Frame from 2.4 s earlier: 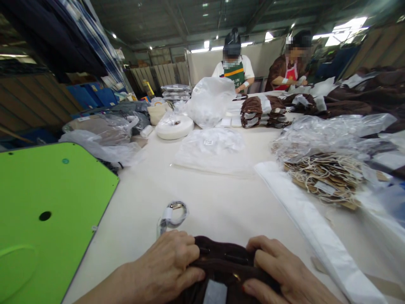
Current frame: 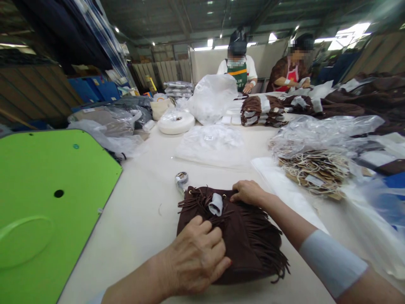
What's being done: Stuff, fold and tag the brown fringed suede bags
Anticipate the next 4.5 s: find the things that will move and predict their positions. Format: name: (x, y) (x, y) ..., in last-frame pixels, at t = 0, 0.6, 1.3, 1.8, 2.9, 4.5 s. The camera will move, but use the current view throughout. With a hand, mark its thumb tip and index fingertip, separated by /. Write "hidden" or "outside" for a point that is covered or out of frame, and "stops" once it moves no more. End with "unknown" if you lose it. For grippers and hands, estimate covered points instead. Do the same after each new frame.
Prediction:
brown fringed suede bag: (231, 236) (230, 234) (232, 234) (227, 231) (229, 224) (223, 230)
left hand: (226, 258)/(217, 252) (233, 235)/(232, 218) (208, 214)/(207, 211) (228, 284)/(241, 236) (210, 239)/(205, 235) (195, 247)/(193, 239)
right hand: (232, 199)/(236, 195) (232, 199)/(235, 196) (231, 200)/(235, 196) (230, 198)/(234, 195) (230, 211)/(232, 207) (285, 222)/(281, 217)

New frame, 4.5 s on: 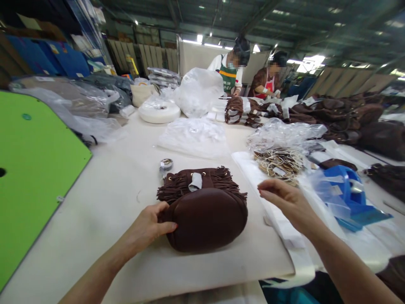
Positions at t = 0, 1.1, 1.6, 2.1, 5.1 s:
brown fringed suede bag: (204, 209) (208, 207) (213, 206) (218, 205) (220, 202)
left hand: (177, 225)/(175, 219) (185, 222)/(178, 212) unknown
right hand: (256, 197)/(253, 194) (246, 227)/(247, 212) (259, 210)/(251, 213) (249, 217)/(246, 198) (246, 213)/(251, 210)

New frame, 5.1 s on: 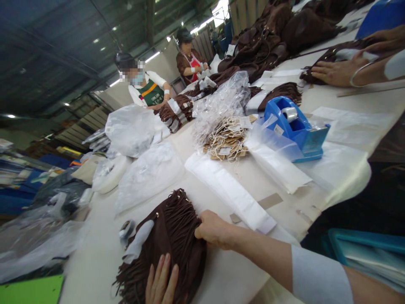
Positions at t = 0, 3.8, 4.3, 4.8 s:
brown fringed suede bag: (166, 252) (135, 286) (140, 279) (159, 267)
left hand: (173, 279)/(177, 271) outside (135, 302)/(135, 299) outside/(137, 298)

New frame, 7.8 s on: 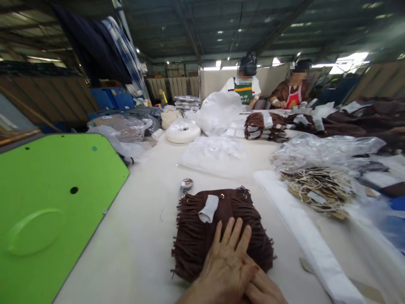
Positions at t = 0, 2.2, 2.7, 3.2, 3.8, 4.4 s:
white foam padding sheet: hidden hidden hidden outside (246, 285) (248, 276)

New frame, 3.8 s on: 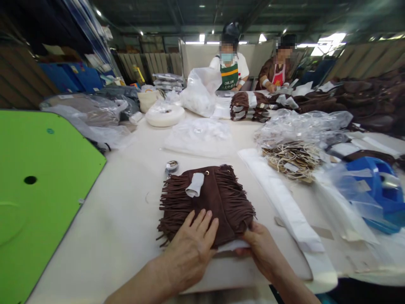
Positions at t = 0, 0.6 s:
right hand: (232, 230)/(228, 219) (237, 229)/(241, 232)

